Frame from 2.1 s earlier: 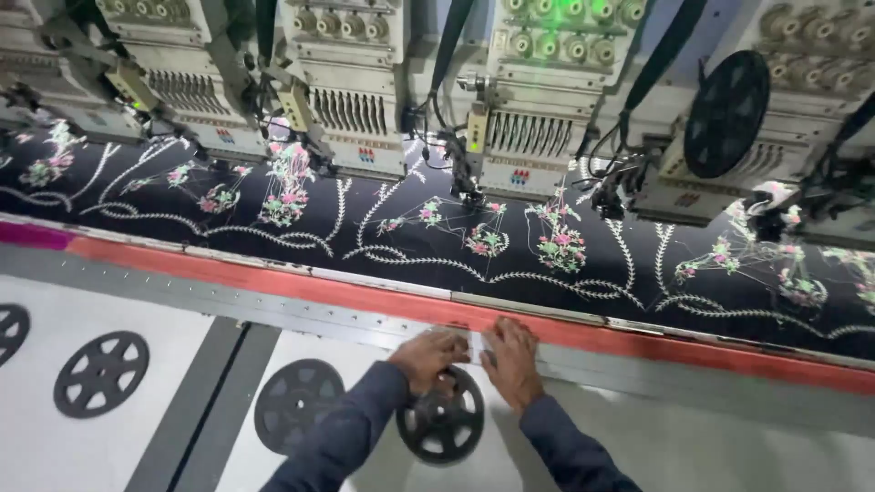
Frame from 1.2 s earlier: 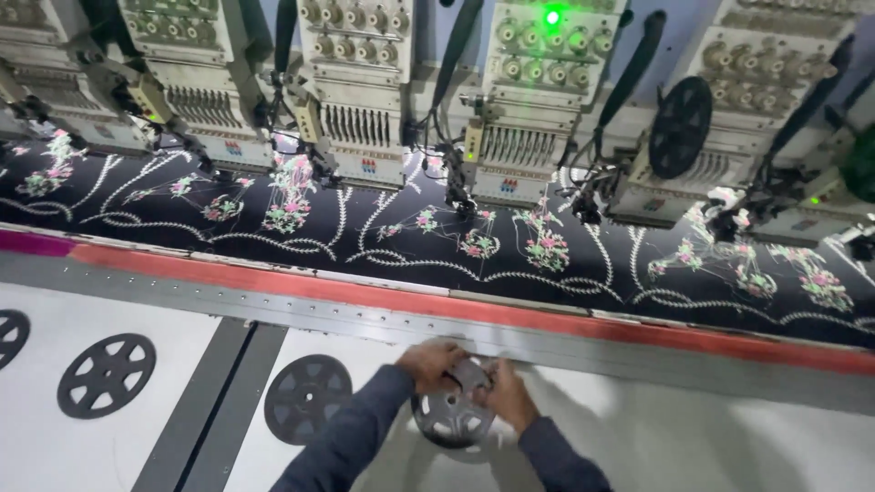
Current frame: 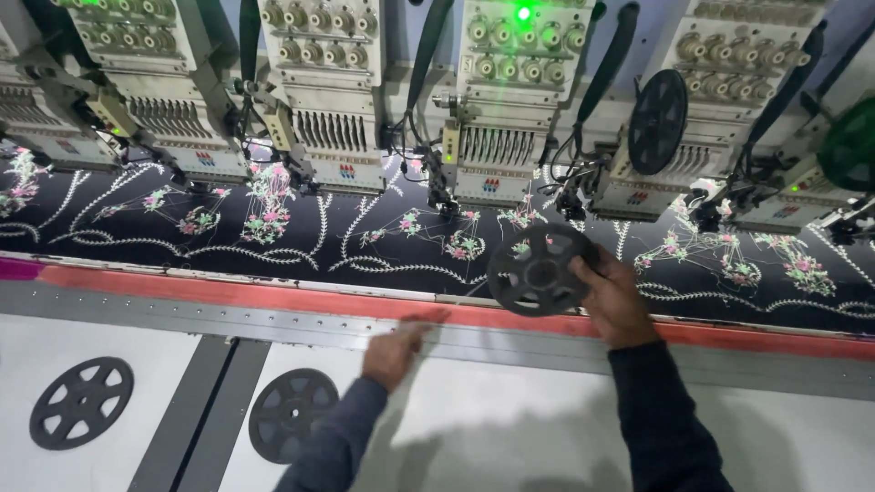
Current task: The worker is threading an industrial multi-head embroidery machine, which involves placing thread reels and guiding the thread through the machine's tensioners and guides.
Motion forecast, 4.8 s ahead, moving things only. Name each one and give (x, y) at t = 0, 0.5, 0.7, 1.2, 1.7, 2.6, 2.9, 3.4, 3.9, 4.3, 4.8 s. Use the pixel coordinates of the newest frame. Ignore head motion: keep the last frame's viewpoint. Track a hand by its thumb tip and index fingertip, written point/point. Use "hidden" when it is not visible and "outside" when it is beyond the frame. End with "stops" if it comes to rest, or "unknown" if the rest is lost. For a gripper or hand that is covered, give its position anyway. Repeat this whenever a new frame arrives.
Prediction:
black spoked plastic reel: (541, 272) (497, 272) (483, 276) (510, 234) (500, 216) (409, 120) (411, 91) (427, 92) (439, 90) stops
left hand: (416, 344)/(424, 344) (471, 324)/(460, 288) (453, 298)/(456, 300) (434, 289)/(451, 309) (448, 318)/(459, 338) (412, 130)/(416, 148) (419, 96)/(423, 114) (395, 93)/(420, 83) (434, 97)/(430, 87) (433, 103)/(417, 89) (444, 190)/(443, 185)
right hand: (566, 251)/(565, 238) (521, 271)/(525, 262) (508, 280)/(517, 253) (520, 232)/(515, 223) (504, 231)/(495, 218) (429, 79)/(436, 91) (429, 91)/(432, 82) (453, 64)/(441, 60) (411, 52)/(450, 28) (461, 158)/(460, 147) (426, 211)/(427, 208)

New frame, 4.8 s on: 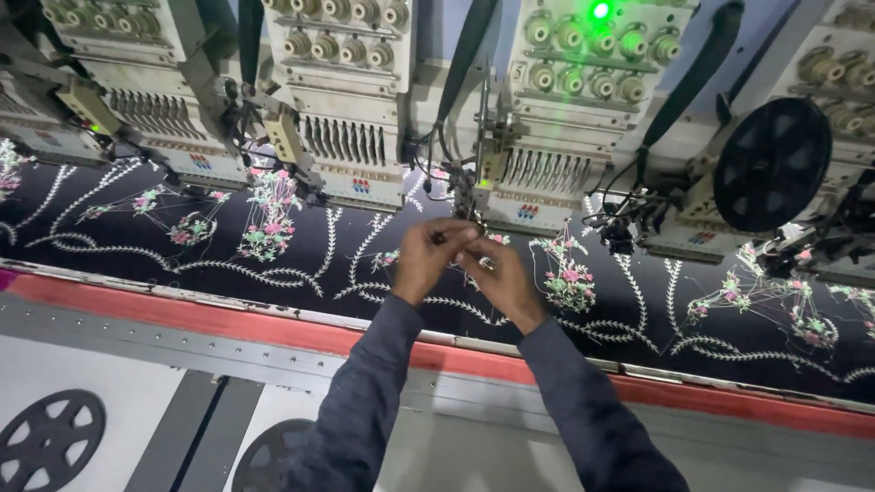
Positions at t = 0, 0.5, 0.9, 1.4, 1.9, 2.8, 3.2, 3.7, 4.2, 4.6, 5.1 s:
left hand: (479, 229)/(477, 222) (472, 263)/(478, 261) (469, 257)/(476, 256) (472, 260)/(475, 259) (441, 274)/(442, 269) (422, 252)/(429, 244) (423, 242)/(422, 235) (435, 228)/(430, 221) (440, 219)/(435, 213) stops
right hand: (453, 253)/(455, 247) (482, 237)/(474, 233) (453, 290)/(459, 279) (447, 302)/(456, 280) (458, 269)/(460, 264) (442, 188)/(472, 204) (458, 218)/(460, 225) (464, 258)/(462, 256) stops

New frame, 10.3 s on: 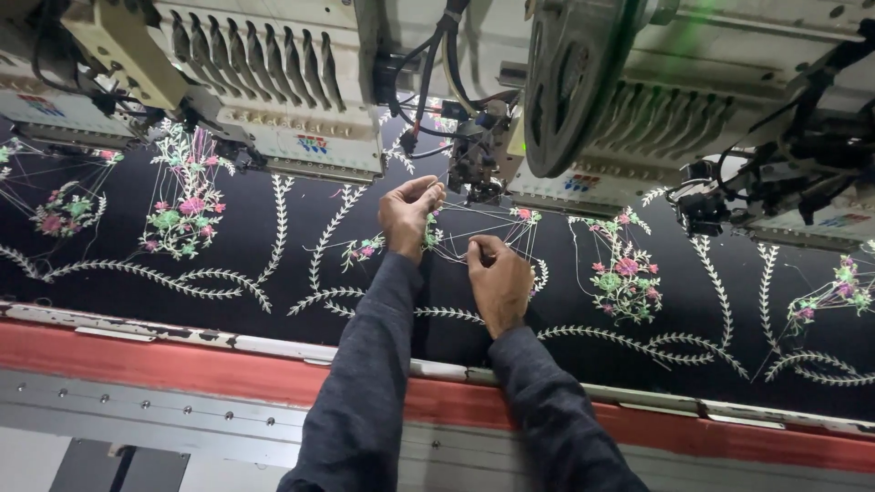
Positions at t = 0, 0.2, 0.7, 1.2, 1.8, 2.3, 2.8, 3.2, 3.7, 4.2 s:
right hand: (473, 244)/(468, 240) (473, 244)/(469, 242) (472, 245)/(469, 241) (473, 244)/(469, 241) (473, 244)/(469, 240) (473, 244)/(468, 241) (473, 245)/(469, 243) (472, 245)/(468, 243) (471, 200)/(457, 207) (462, 199)/(460, 207)

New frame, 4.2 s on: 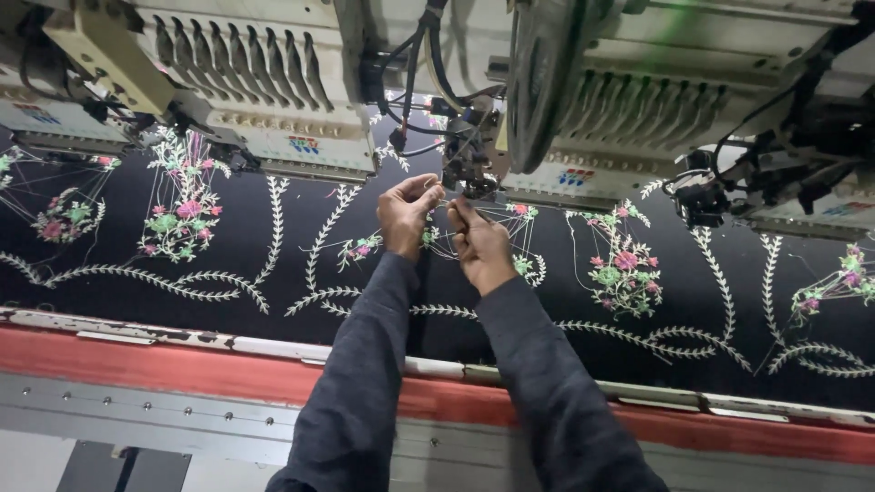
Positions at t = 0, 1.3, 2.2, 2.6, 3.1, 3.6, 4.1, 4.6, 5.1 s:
left hand: (446, 188)/(437, 175) (460, 187)/(450, 172) (456, 193)/(451, 179) stops

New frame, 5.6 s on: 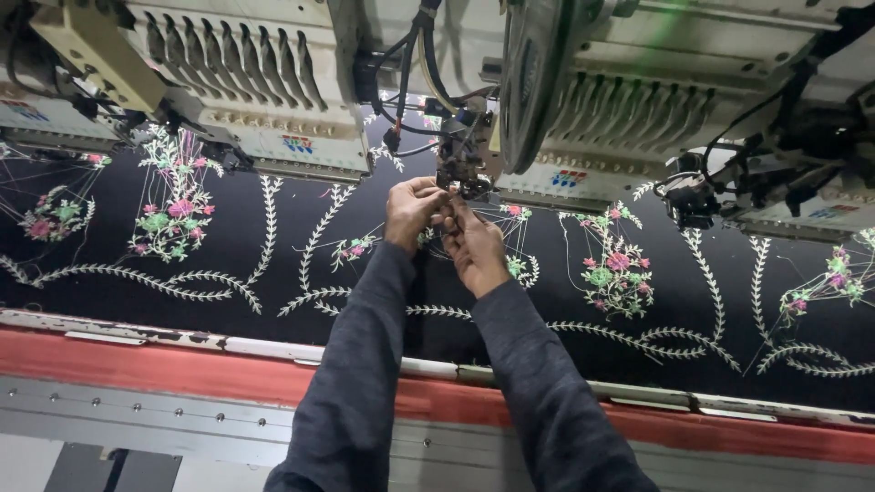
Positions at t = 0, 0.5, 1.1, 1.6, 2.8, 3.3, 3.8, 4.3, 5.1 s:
left hand: (450, 197)/(448, 184) (451, 195)/(444, 181) (457, 197)/(450, 184) (460, 193)/(448, 182) (446, 202)/(438, 194) (462, 213)/(462, 194) (464, 215)/(468, 194) (464, 218)/(468, 194) (456, 285)/(467, 252)
right hand: (451, 195)/(450, 207) (454, 195)/(450, 206) (453, 193)/(450, 205) (464, 212)/(465, 205) (469, 221)/(480, 191) (469, 231)/(481, 193) (468, 231)/(477, 189) (472, 239)/(488, 202) (465, 279)/(464, 251)

